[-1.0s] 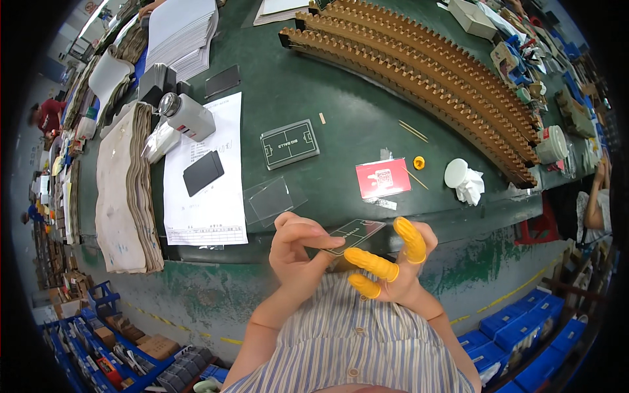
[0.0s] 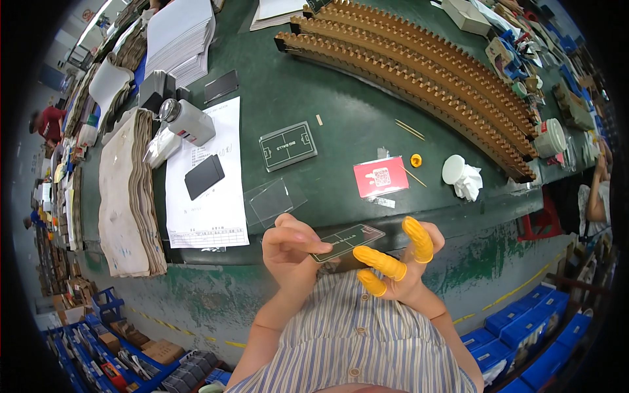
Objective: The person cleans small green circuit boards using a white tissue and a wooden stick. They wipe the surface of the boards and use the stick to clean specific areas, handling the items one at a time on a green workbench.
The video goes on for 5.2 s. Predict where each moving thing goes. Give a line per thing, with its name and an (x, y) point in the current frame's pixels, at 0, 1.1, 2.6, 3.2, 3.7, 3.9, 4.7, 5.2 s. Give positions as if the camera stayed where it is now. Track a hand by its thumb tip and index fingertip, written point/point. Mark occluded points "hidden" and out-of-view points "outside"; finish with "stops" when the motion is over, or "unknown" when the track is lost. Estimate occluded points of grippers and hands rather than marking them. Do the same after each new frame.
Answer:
small green board with soccer field print: (346, 243) (328, 238) (324, 239) (327, 242) stops
left hand: (337, 248)/(305, 237) (309, 232)/(284, 235) (306, 235)/(280, 241) (304, 237)/(285, 246) (306, 237)/(287, 247) stops
right hand: (355, 273)/(356, 253) (382, 207)/(393, 184) (370, 258)/(377, 237) (358, 259)/(361, 238) (360, 256)/(363, 236) (362, 254)/(364, 234) (362, 258)/(367, 234) (359, 259)/(362, 238)

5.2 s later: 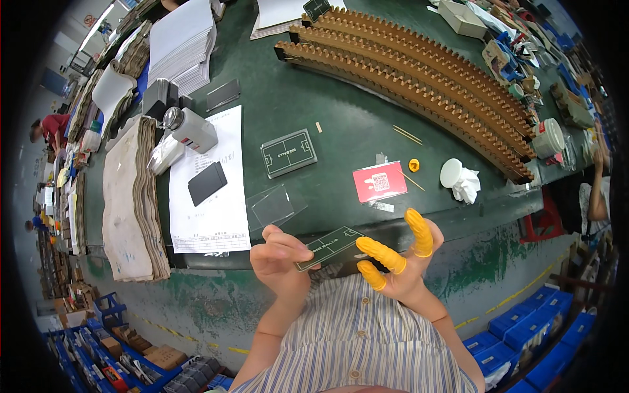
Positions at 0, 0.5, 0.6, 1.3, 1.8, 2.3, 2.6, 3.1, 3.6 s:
small green board with soccer field print: (328, 248) (326, 247) (325, 246) (300, 243) (300, 241) (327, 244) (346, 250) (352, 250) (346, 228)
left hand: (310, 245)/(284, 252) (305, 242)/(282, 250) (306, 242)/(278, 244) (272, 233)/(273, 212) (282, 228)/(282, 210) (311, 236)/(302, 214) (338, 240)/(318, 223) (343, 244)/(330, 234) (332, 238)/(328, 241)
right hand: (358, 262)/(361, 242) (361, 264)/(366, 237) (360, 266)/(365, 238) (357, 274)/(365, 237) (331, 274)/(337, 237) (342, 259)/(341, 242) (348, 270)/(343, 256) (354, 266)/(372, 242) (461, 180)/(487, 156)

